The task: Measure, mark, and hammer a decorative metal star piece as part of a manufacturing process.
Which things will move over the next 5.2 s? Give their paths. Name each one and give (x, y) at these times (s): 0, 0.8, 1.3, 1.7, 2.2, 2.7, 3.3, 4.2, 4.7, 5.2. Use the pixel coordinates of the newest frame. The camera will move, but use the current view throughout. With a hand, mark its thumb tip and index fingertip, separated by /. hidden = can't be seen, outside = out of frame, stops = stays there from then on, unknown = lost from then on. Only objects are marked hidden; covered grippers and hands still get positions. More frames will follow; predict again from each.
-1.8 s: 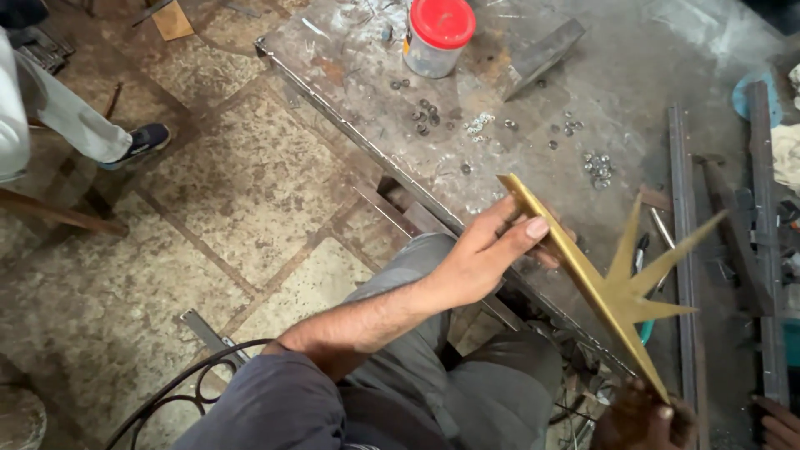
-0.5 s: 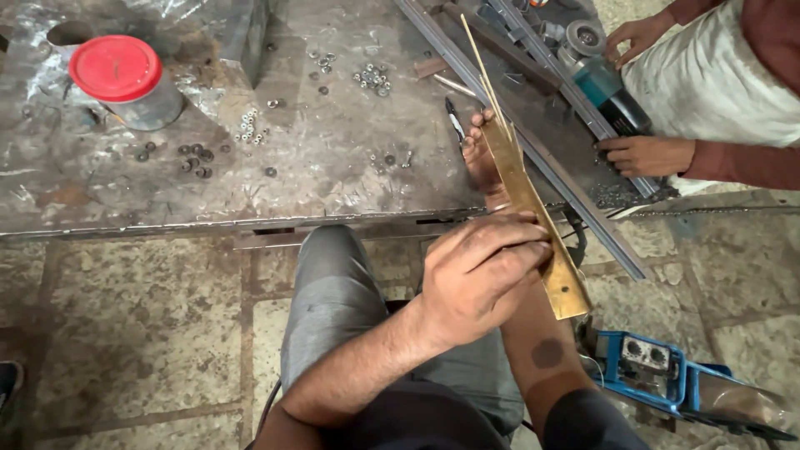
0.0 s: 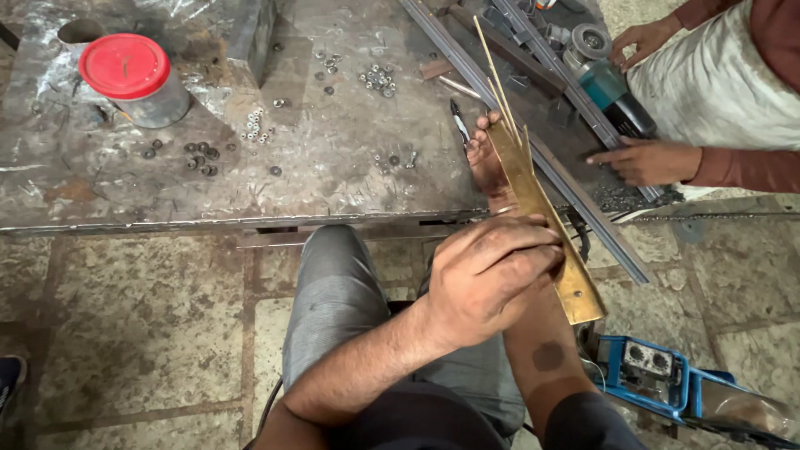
brass star piece: (528, 190) (288, 137) (287, 105) (288, 108) (288, 106) (288, 110) (271, 113) (294, 199) (309, 204) (325, 225)
left hand: (559, 273)/(549, 255) (269, 125)/(292, 115) (275, 83)/(303, 83) (278, 88)/(309, 94) (282, 89)/(313, 88) (284, 91)/(313, 96) (262, 98)/(296, 94) (279, 198)/(312, 202) (286, 244)/(278, 233) (359, 271)/(335, 233)
right hand: (505, 124)/(495, 118) (437, 196)/(443, 182) (396, 220)/(415, 206) (401, 217)/(423, 204) (398, 221)/(418, 204) (393, 224)/(418, 198) (382, 215)/(408, 197) (426, 209)/(432, 203) (437, 209)/(439, 202) (433, 248)/(434, 243)

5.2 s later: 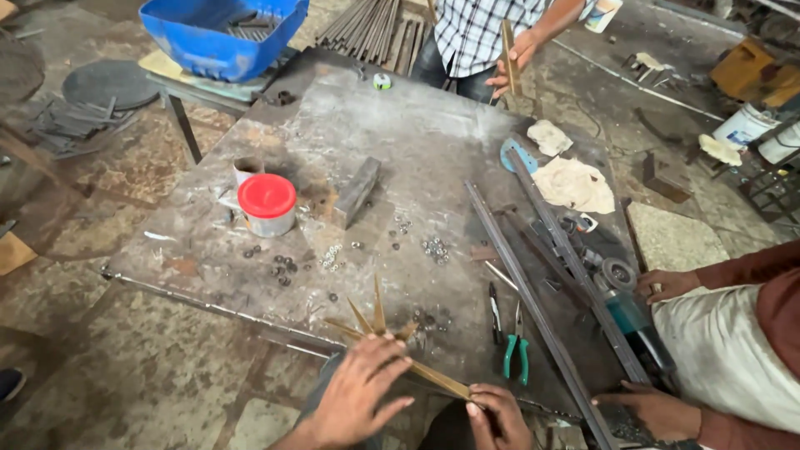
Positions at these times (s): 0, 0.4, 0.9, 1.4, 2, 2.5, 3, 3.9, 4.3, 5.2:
brass star piece: (390, 346) (381, 352) (387, 346) (327, 375) (241, 376) (214, 385) (203, 417) (257, 411) (258, 410) (263, 449)
grey steel block: (356, 191) (356, 191) (356, 191) (356, 191) (356, 191) (356, 191) (352, 212) (378, 322) stops
left hand: (408, 399)/(401, 357) (344, 363)/(312, 316) (377, 364)/(381, 329) (314, 402)/(309, 391) (237, 402)/(226, 415) (211, 411)/(195, 446) (197, 438)/outside (251, 435)/outside (253, 433)/(235, 436) outside
right hand: (472, 403)/(476, 398) (468, 412)/(472, 405) (474, 409)/(477, 402) (445, 363)/(442, 355) (350, 296)/(344, 293) (360, 193)/(393, 187) (355, 209)/(378, 184) (372, 298)/(390, 268) (507, 448)/(516, 434) (494, 395)/(514, 380)

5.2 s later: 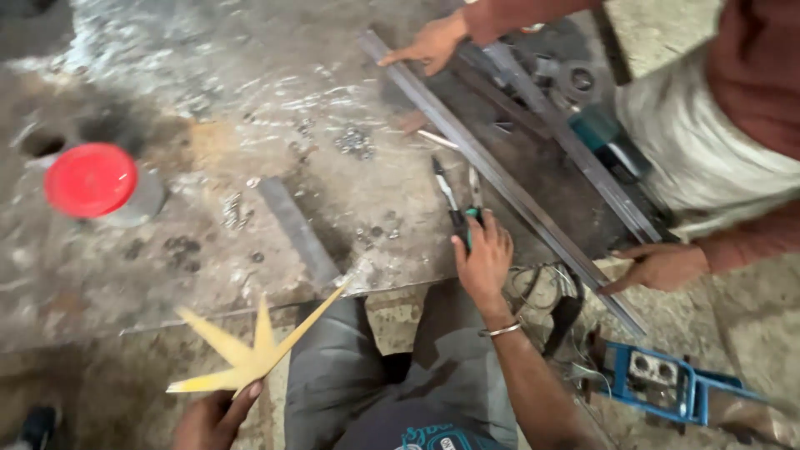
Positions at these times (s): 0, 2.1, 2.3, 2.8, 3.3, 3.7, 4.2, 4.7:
brass star piece: (255, 365) (266, 366) (268, 358) (280, 363) (246, 357) (229, 359) stops
steel hammer: (498, 98) (498, 98) (498, 98) (498, 98) (498, 74) (465, 223) (440, 273) (439, 277)
left hand: (255, 385)/(243, 391) (259, 389)/(260, 372) (263, 385)/(259, 369) (272, 388)/(257, 392) (249, 388)/(238, 392) (233, 390)/(226, 382) (239, 392)/(228, 391) (234, 394)/(213, 407)
right hand: (455, 236)/(472, 215) (513, 239)/(543, 225) (517, 237)/(544, 222) (492, 155)/(514, 132) (524, 103)/(526, 108) (462, 276)/(464, 266) (448, 305)/(451, 302) (443, 305)/(447, 297)

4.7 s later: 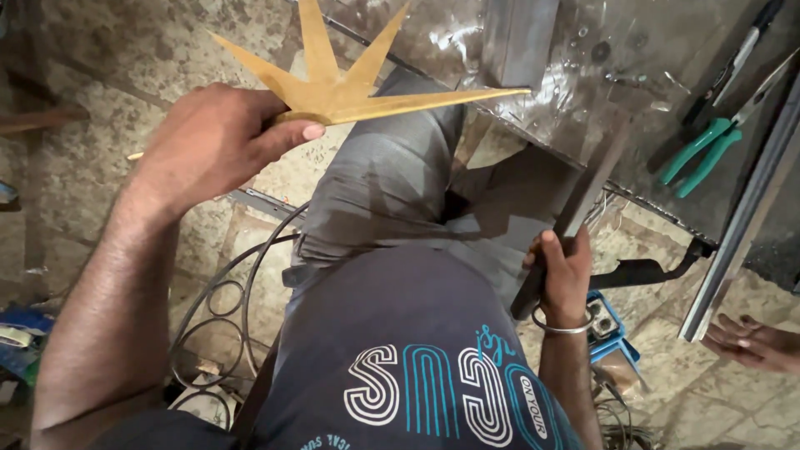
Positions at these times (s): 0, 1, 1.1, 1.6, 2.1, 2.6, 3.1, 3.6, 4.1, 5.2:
brass star piece: (331, 100) (343, 71) (342, 71) (345, 69) (347, 71) (346, 71) (349, 77) (350, 77) (353, 74) (347, 85)
steel hammer: (581, 200) (587, 179) (580, 177) (579, 165) (610, 174) (627, 192) (582, 167) (609, 171) (628, 191) (603, 175)
left hand: (317, 136)/(280, 134) (335, 108)/(285, 87) (334, 109)/(284, 89) (330, 108)/(279, 90) (335, 107)/(283, 90) (337, 108)/(285, 91) (339, 111)/(291, 96) (336, 110)/(293, 95) (338, 111)/(289, 99) (337, 117)/(292, 101)
right hand: (547, 229)/(553, 225) (574, 237)/(603, 203) (571, 232)/(599, 200) (576, 226)/(603, 196) (595, 235)/(618, 207) (597, 238)/(620, 207) (586, 230)/(612, 196) (598, 238)/(618, 206) (601, 243)/(613, 213) (593, 240)/(619, 209)

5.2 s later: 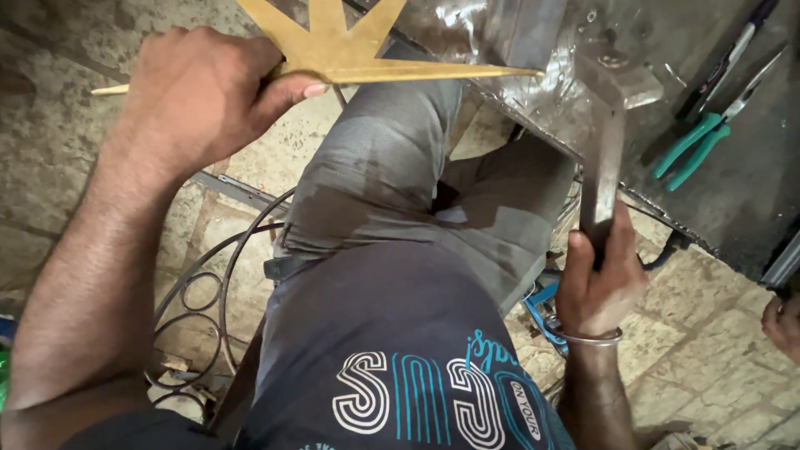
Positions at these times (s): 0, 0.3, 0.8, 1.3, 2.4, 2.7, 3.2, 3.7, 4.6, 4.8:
brass star piece: (331, 56) (332, 55) (327, 50) (327, 81) outside outside outside outside (348, 33) (348, 67)
steel hammer: (605, 162) (582, 159) (667, 108) (692, 79) stops
left hand: (320, 93)/(267, 73) (320, 94)/(265, 76) (309, 91)/(262, 76) (315, 112)/(285, 69) outside outside outside outside (318, 60)/(283, 28) (323, 106)/(284, 88)
right hand: (585, 228)/(612, 197) (582, 232)/(604, 201) (633, 191)/(676, 158) (518, 166)/(541, 106) (555, 53)/outside (547, 57)/outside (562, 106)/(644, 67) (553, 101)/(604, 105) (560, 101)/(581, 90) (538, 88)/(553, 77)

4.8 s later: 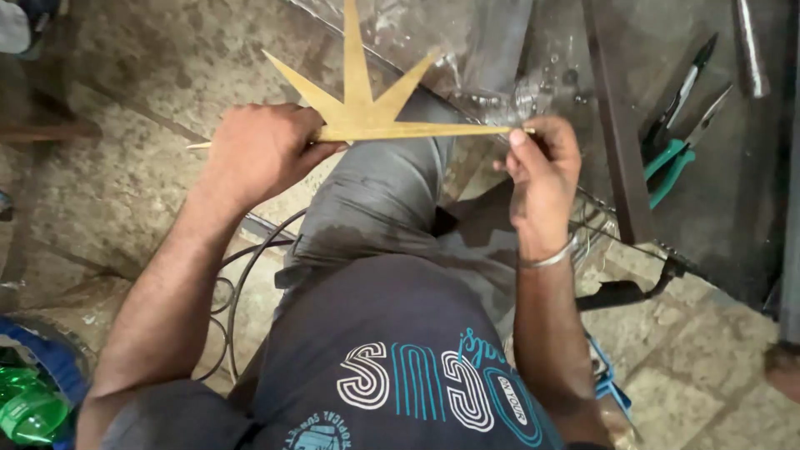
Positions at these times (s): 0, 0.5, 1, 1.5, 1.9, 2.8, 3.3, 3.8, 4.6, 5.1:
brass star piece: (360, 120) (358, 106) (354, 102) (349, 103) (357, 101) (361, 100) (359, 104) (361, 103) (358, 106) (345, 115)
steel hammer: (615, 112) (615, 112) (615, 112) (615, 112) (607, 99) (556, 180) (545, 180) (575, 198) (564, 192) (570, 180)
left hand: (339, 150)/(308, 136) (342, 139)/(307, 124) (335, 135)/(303, 114) (335, 130)/(304, 113) (337, 129)/(302, 116) (334, 132)/(303, 115) (337, 135)/(305, 115) (338, 135)/(305, 116) (335, 137)/(303, 119) (328, 142)/(293, 132)
right hand: (517, 135)/(529, 126) (508, 123)/(523, 114) (508, 122)/(524, 116) (637, 145)/(673, 128) (612, 142)/(651, 105) (576, 260)/(580, 240) (572, 258)/(576, 240) (582, 270)/(582, 251) (580, 274)/(576, 254) (579, 258)/(579, 240)

